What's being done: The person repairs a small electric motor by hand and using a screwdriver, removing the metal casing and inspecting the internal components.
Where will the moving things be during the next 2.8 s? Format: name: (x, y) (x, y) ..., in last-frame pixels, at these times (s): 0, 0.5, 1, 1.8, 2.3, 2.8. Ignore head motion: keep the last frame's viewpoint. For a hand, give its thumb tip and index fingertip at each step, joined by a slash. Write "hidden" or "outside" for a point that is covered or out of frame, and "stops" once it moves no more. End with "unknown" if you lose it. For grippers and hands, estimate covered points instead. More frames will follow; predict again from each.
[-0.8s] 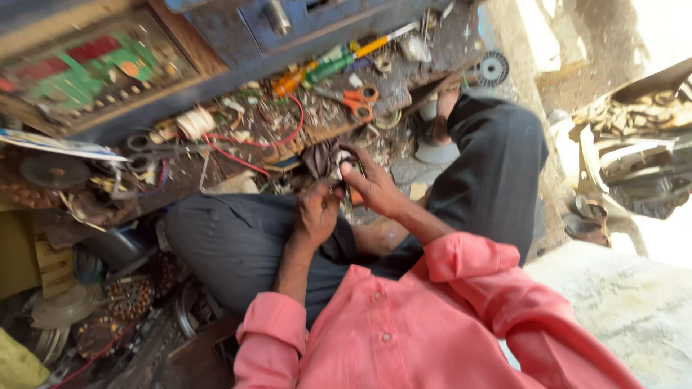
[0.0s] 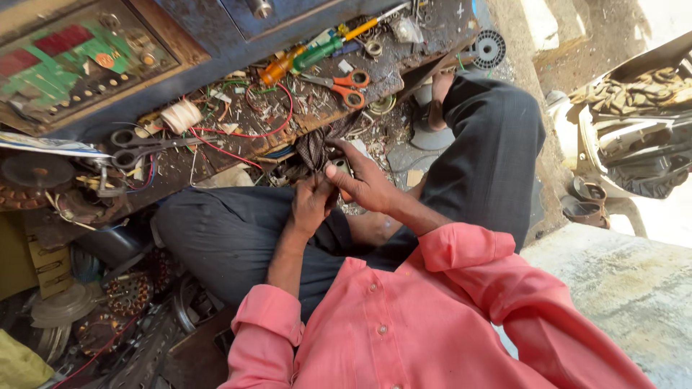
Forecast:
round metal motor casing: (339, 175) (351, 164) (333, 164) stops
small yellow-handled screwdriver: hidden (312, 187) (320, 188) (335, 191) (328, 190) (292, 184)
left hand: (330, 180)/(333, 198) (328, 178)/(330, 171) (302, 168)/(295, 161) (326, 179)/(329, 162) (330, 177)/(328, 167) (315, 171)/(305, 155)
right hand: (327, 174)/(328, 142) (349, 140)/(355, 137) (345, 166)/(340, 149) (345, 173)/(342, 152) stops

